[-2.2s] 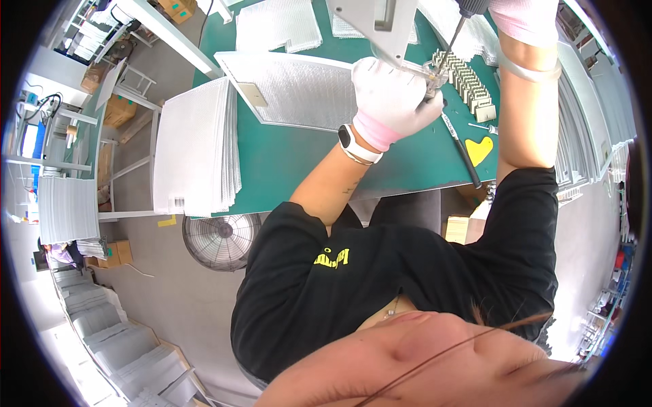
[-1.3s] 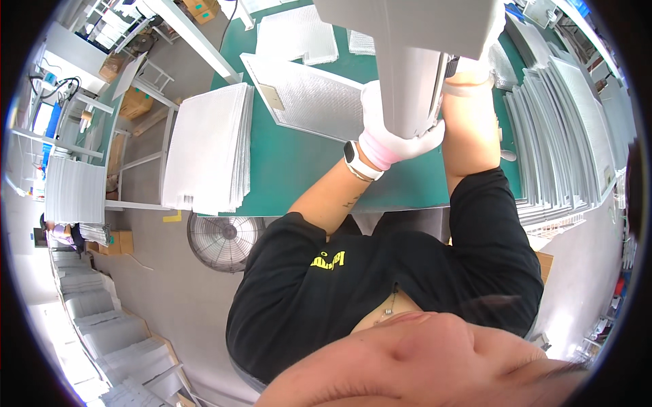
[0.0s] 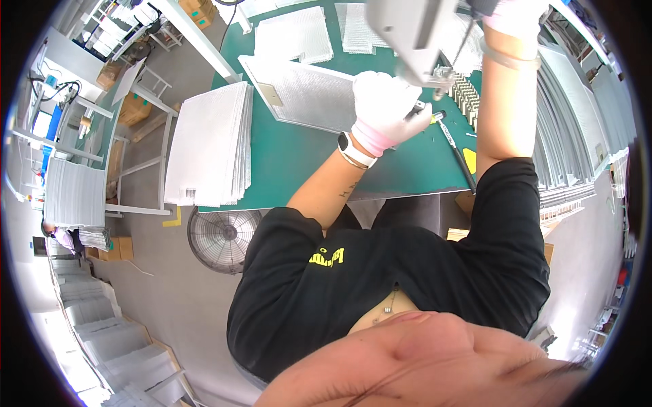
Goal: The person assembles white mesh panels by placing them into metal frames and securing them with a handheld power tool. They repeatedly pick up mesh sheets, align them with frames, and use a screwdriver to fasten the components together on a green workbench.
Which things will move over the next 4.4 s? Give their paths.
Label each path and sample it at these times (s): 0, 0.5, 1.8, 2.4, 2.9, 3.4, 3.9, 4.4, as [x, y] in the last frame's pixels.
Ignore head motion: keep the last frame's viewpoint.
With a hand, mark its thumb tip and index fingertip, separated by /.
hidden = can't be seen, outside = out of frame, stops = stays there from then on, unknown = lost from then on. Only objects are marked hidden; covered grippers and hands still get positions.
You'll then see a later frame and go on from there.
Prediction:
metal-framed mesh filter panel: [321, 98] [319, 98] [317, 97] [314, 100] [309, 87] [309, 123] [334, 175] [409, 216]
power screwdriver with gray screw feeder: [433, 28] [422, 30] [408, 33] [371, 55] [413, 75] [388, 24] [393, 39] [406, 87]
left hand: [423, 104]/[418, 97] [424, 101]/[424, 93] [421, 105]/[418, 99] [424, 107]/[420, 93] [417, 119]/[417, 100] [375, 173]/[361, 173] [300, 168]/[276, 146] [395, 203]/[388, 191]

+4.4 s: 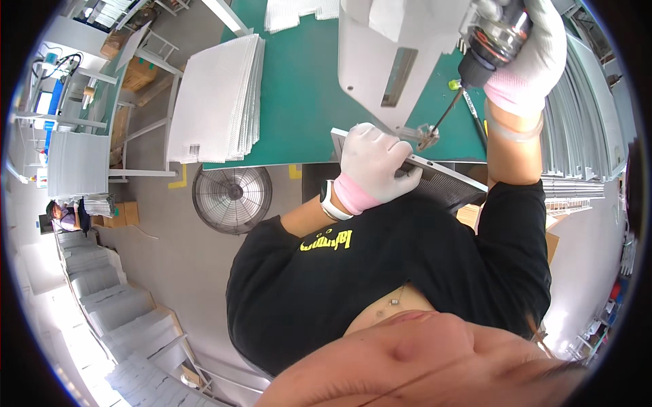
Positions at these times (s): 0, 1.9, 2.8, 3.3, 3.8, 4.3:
metal-framed mesh filter panel: [428, 181] [440, 148] [600, 114] [589, 95] stops
power screwdriver with gray screw feeder: [428, 51] [553, 21] outside stops
notched mesh sheet: [211, 100] [211, 100] [212, 94] [175, 82] [244, 95] [243, 99]
left hand: [414, 166]/[408, 152] [427, 121]/[441, 103] [238, 133]/[202, 124] [160, 107]/[144, 103] [280, 143]/[248, 128] [159, 172]/[129, 165]

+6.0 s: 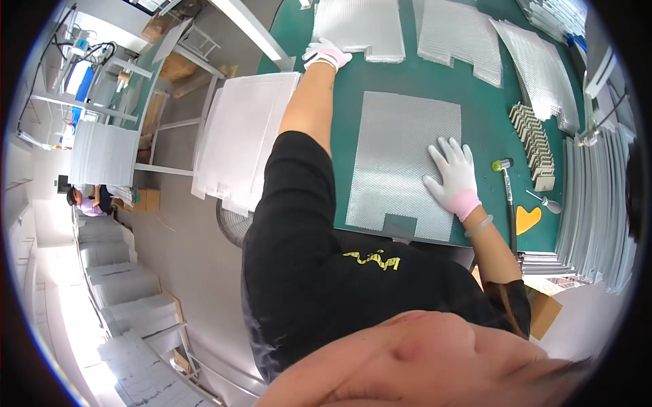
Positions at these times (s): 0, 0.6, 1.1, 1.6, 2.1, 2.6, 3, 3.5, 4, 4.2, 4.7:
notched mesh sheet: [359, 26] [359, 28] [330, 20] [403, 153] [406, 164] [406, 162] [406, 161] [412, 154] stops
notched mesh sheet: [458, 37] [458, 37] [458, 37] [458, 37] [458, 37] [458, 37] [458, 37] [458, 37] [459, 41] [453, 25] [452, 25]
left hand: [347, 53]/[326, 42] [332, 17]/[310, 18] [282, 44]/[287, 36] [356, 197]/[338, 174] [365, 201]/[347, 178] [366, 200]/[348, 177] [365, 198]/[355, 166] [439, 55]/[420, 30] [420, 1]/outside outside [404, 11]/[404, 5]
right hand: [429, 178]/[433, 146] [426, 178]/[432, 148] [432, 171]/[436, 145] [452, 203]/[471, 172] [453, 204]/[456, 189] [450, 203]/[454, 188] [451, 203]/[454, 189] [452, 197]/[455, 181] stops

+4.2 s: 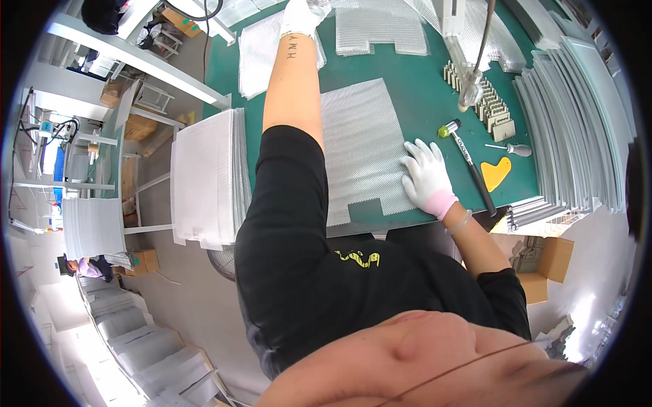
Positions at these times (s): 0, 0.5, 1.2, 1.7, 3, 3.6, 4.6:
notched mesh sheet: [367, 12] [363, 14] [331, 141] [345, 159] [342, 158] [342, 158] hidden
notched mesh sheet: [381, 33] [381, 33] hidden hidden [373, 30] [323, 51] [338, 171]
left hand: outside [316, 17]/[315, 11] [289, 186]/[281, 165] [331, 193]/[296, 169] [335, 193]/[320, 166] [302, 220]/[289, 192] [329, 192]/[299, 168]
right hand: [407, 176]/[405, 160] [407, 173]/[406, 156] [439, 184]/[444, 138] [408, 188]/[414, 157] [316, 54]/[327, 40] [343, 18]/outside [407, 183]/[409, 159]

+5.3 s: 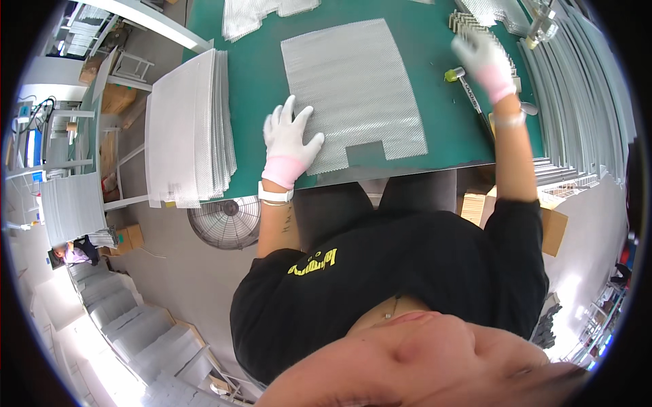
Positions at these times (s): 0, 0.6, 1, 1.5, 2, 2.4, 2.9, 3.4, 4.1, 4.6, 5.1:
notched mesh sheet: [494, 12] [484, 3] [355, 38] [352, 82] [349, 94] [348, 95] [352, 88] [357, 120] stops
gray-beige plastic latch: [510, 86] [510, 86] [510, 86] [510, 86] [510, 86] [510, 86] [510, 83] [513, 76] [375, 194] stops
left hand: [320, 137]/[309, 108] [347, 120]/[335, 88] [389, 51]/[372, 31] [318, 128]/[288, 101] [331, 141]/[311, 117] [330, 140]/[311, 117] [342, 129]/[339, 122] [365, 175]/[346, 150] [344, 183]/[359, 182] [350, 184]/[361, 181] [364, 188]/[373, 191]
right hand: [457, 42]/[465, 35] outside [415, 90]/[433, 47] [428, 125]/[439, 76] [408, 134]/[413, 103] [405, 133]/[410, 105] [511, 79]/[516, 62] [514, 89]/[514, 80] [373, 195]/[376, 189] [376, 191]/[370, 187] [403, 172]/[397, 181]

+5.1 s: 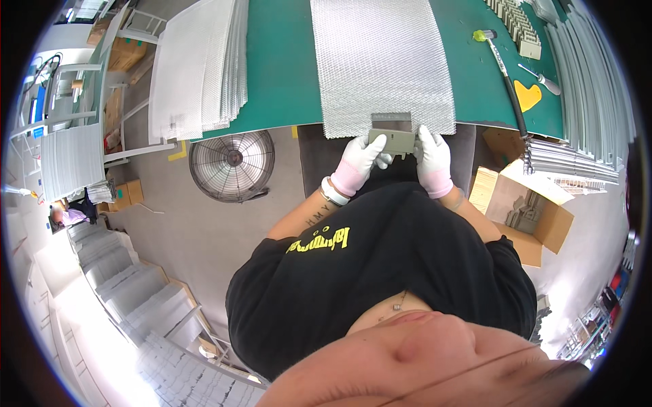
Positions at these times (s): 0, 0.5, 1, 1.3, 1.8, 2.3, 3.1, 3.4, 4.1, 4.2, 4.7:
notched mesh sheet: [382, 63] [382, 63] [400, 86] [398, 90] [398, 57] [389, 36] [389, 36] [389, 36] [389, 36] [389, 36] [372, 54]
gray-beige plastic latch: [391, 141] [393, 134] [434, 151] [440, 150] [414, 112] [400, 87] [400, 87] [400, 87] [400, 87] [400, 87] [342, 103]
long metal frame strip: hidden hidden hidden hidden hidden [574, 180] [508, 161] [430, 191] [461, 186] [455, 176] [443, 184]
left hand: [381, 136]/[390, 142] [381, 166]/[382, 165] [433, 132]/[440, 94] [432, 132]/[439, 100] [411, 89]/[427, 69] [421, 173]/[438, 156] [421, 144]/[432, 126] [194, 142]/[244, 138] [359, 98]/[320, 64] [389, 126]/[373, 97] [392, 118]/[415, 115]
right hand: [423, 126]/[416, 136] [400, 139]/[391, 140] [448, 139]/[436, 133] [447, 138]/[441, 134] [420, 137]/[412, 132] [538, 169]/[532, 170] [459, 151]/[452, 150] [581, 197]/[579, 195] [500, 14]/[489, 16] [491, 29]/[483, 29] [441, 125]/[442, 99]

